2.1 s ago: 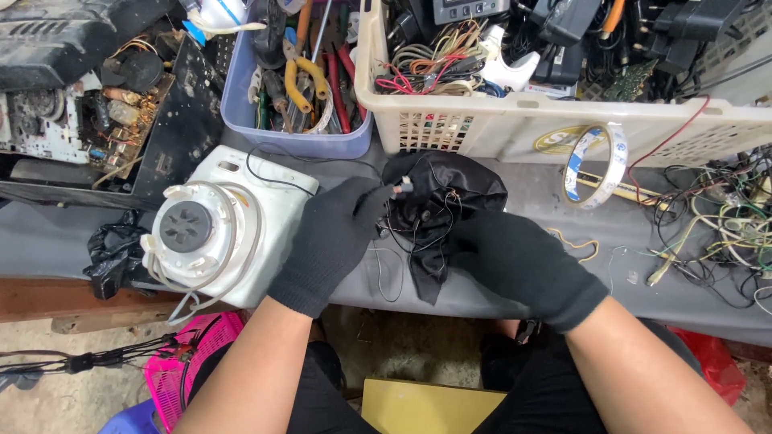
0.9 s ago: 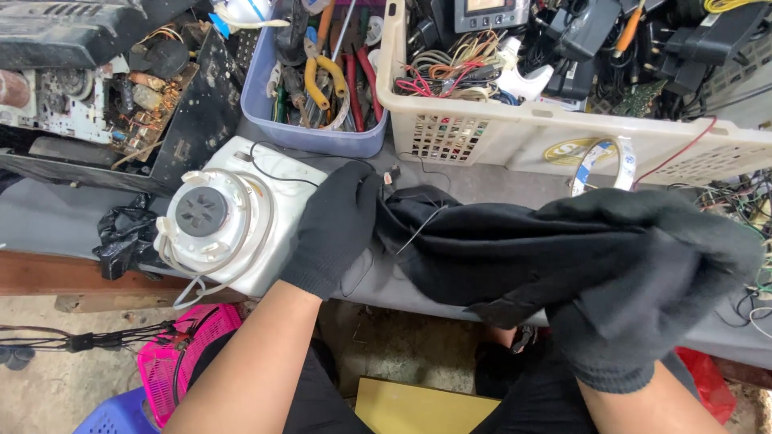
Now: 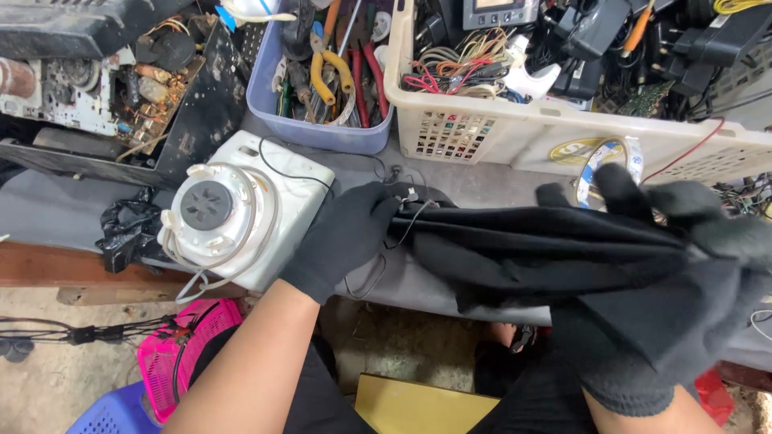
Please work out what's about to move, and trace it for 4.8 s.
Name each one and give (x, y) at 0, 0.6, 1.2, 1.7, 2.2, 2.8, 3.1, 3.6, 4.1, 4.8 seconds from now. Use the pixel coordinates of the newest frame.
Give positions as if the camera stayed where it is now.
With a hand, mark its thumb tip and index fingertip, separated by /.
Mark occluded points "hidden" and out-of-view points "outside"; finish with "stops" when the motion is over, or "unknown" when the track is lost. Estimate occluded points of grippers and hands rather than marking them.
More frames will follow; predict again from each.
black cloth: (561, 259) (451, 246) (457, 243) (456, 220) (454, 216) (448, 216) (447, 216) (448, 224) (457, 227) (458, 231)
bunch of thin gray and black wires: (396, 215) (382, 192) (353, 168) (375, 180) (351, 179) (361, 181) (379, 184) (410, 204) (417, 228) (429, 212)
left hand: (391, 198)/(400, 200) (379, 167)/(384, 178) (331, 150)/(336, 152) (361, 155)/(367, 160) (336, 157)/(338, 164) (349, 162)/(342, 165) (384, 182)/(381, 162) (414, 208)/(420, 187) (441, 227)/(437, 210) (436, 220)/(438, 201)
right hand: (681, 260)/(691, 239) (506, 190)/(491, 193) (483, 242)/(498, 237) (487, 191)/(482, 175) (491, 184)/(468, 158) (473, 206)/(454, 189) (472, 201)/(459, 184) (446, 202)/(441, 181) (436, 205)/(437, 201) (461, 180)/(458, 201)

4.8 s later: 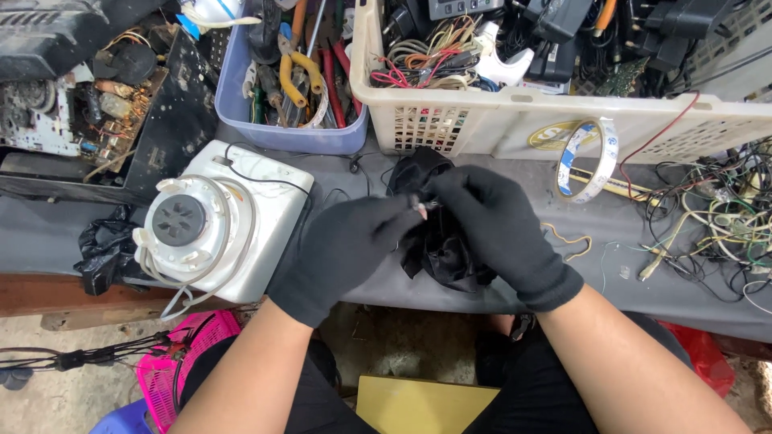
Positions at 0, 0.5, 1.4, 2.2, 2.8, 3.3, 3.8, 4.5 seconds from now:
bunch of thin gray and black wires: (408, 210) (341, 193) (395, 198) (405, 208) (409, 210) (400, 206) (403, 205) (407, 198)
left hand: (415, 217)/(416, 198) (319, 149)/(341, 148) (409, 208)/(422, 213) (420, 218)/(402, 246) (424, 209)/(406, 254) (399, 197)/(383, 240) (408, 202)/(389, 241) (415, 209)/(417, 218)
right hand: (437, 174)/(438, 196) (429, 195)/(422, 186) (451, 209)/(452, 228) (461, 183)/(425, 175) (424, 187)/(416, 184) (430, 199)/(409, 182) (419, 196)/(408, 177) (447, 200)/(435, 176)

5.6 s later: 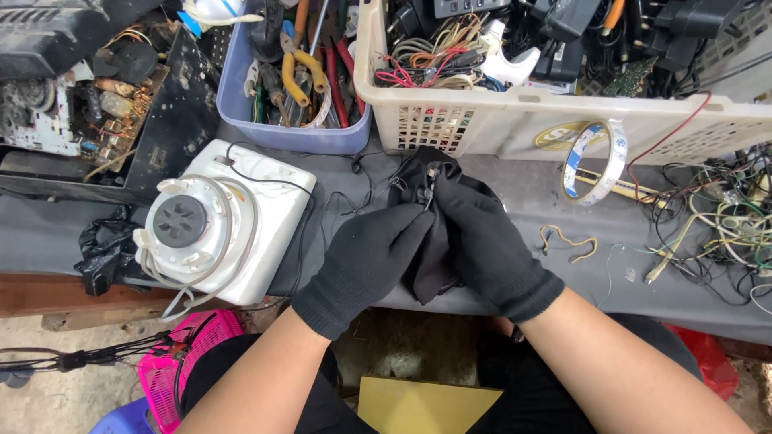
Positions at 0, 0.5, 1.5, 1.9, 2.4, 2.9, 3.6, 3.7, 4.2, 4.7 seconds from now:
black cloth: (437, 229) (447, 220) (431, 225) (423, 219) (433, 224) (437, 215) (425, 223) (424, 222) (419, 227) (426, 226)
bunch of thin gray and black wires: (420, 198) (400, 186) (381, 195) (362, 180) (377, 183) (363, 173) (387, 194) (398, 194) (393, 196) (387, 200)
left hand: (427, 213)/(426, 218) (408, 192)/(422, 211) (405, 196)/(402, 192) (388, 174)/(390, 165) (393, 187)/(395, 172) (366, 170)/(383, 189) (414, 189)/(427, 175) (410, 195)/(419, 178) (400, 178)/(409, 173) (407, 196)/(413, 192)
right hand: (429, 187)/(416, 185) (452, 162)/(435, 169) (421, 201)/(416, 239) (429, 199)/(406, 206) (422, 190)/(402, 198) (453, 191)/(459, 168) (424, 205)/(410, 206) (414, 213)/(403, 222) (414, 209)/(399, 223) (414, 217)/(403, 231)

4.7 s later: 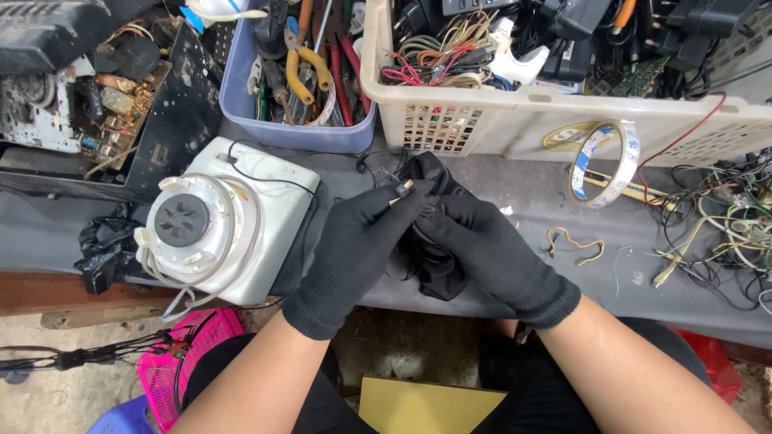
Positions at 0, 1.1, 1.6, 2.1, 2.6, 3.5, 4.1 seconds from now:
bunch of thin gray and black wires: (396, 200) (351, 187) (363, 191) (368, 189) (357, 191) (335, 187) (349, 189)
left hand: (416, 196)/(421, 192) (332, 151)/(340, 147) (377, 160)/(385, 169) (403, 198)/(417, 192) (399, 173)/(415, 194) (325, 147)/(334, 147) (341, 158)/(359, 158)
right hand: (422, 218)/(411, 232) (403, 229)/(403, 257) (406, 227)/(404, 249) (411, 215)/(418, 240) (418, 217)/(417, 237) (409, 226)/(401, 245) (412, 230)/(399, 241)

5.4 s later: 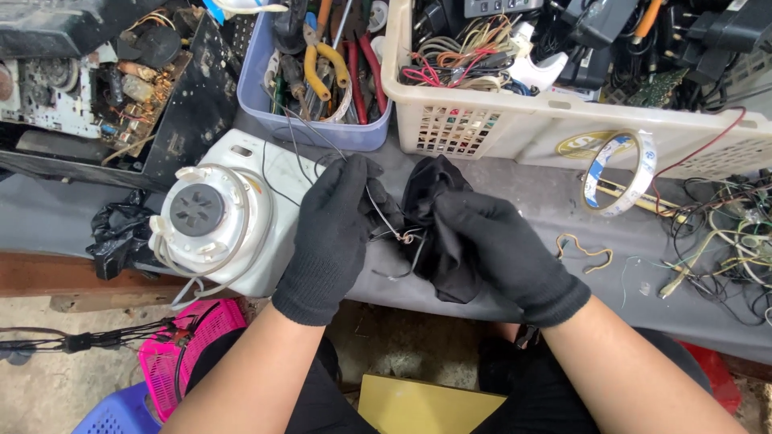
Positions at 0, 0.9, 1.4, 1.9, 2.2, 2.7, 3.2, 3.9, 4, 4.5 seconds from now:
black cloth: (442, 229) (451, 224) (455, 218) (451, 222) (450, 228) stops
bunch of thin gray and black wires: (374, 205) (372, 211) (383, 210) (352, 196) (358, 197) (386, 198) (387, 199) (384, 192) (378, 187) (343, 210)
left hand: (364, 162)/(381, 171) (328, 155)/(351, 150) (334, 138)/(359, 133) (250, 113)/(277, 100) (296, 115)/(295, 84) (433, 179)/(435, 173) (426, 182)/(430, 176) (385, 154)/(390, 158) (372, 148)/(380, 155) (299, 123)/(320, 130)
right hand: (442, 195)/(426, 217) (408, 233)/(403, 265) (402, 236)/(402, 244) (419, 234)/(411, 240) (437, 216)/(432, 226) (432, 215)/(427, 220) (426, 216)/(442, 253) (429, 218)/(432, 224) (438, 214)/(431, 210) (464, 219)/(446, 202)

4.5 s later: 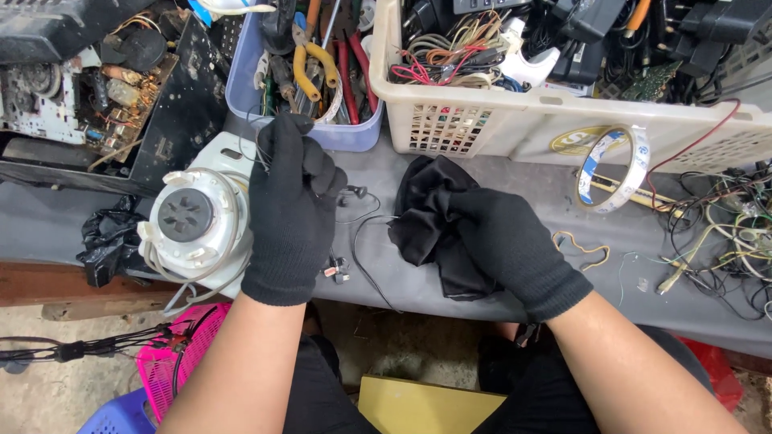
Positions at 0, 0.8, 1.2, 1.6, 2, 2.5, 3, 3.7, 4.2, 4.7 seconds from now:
black cloth: (439, 224) (462, 204) (477, 200) (484, 190) (432, 196) (432, 205) (425, 216) (434, 208) (432, 211) (444, 214)
bunch of thin gray and black wires: (333, 210) (343, 200) (396, 218) (427, 228) (394, 226) (395, 224) (384, 220) (406, 226) (399, 207) (410, 212)
left hand: (285, 123)/(308, 129) (342, 131)/(350, 121) (398, 188)/(397, 172) (448, 234)/(452, 209) (383, 153)/(396, 164) (359, 148)/(371, 158) (365, 160)/(368, 148) (425, 164)/(422, 148) (428, 171)/(424, 151) (434, 194)/(430, 168)
right hand: (458, 217)/(439, 200) (500, 150)/(493, 153) (506, 144)/(508, 125) (542, 144)/(544, 121) (430, 177)/(423, 181) (410, 183)/(387, 193) (419, 208)/(388, 202) (418, 214)/(407, 214) (418, 206)/(408, 200) (435, 189)/(423, 209)

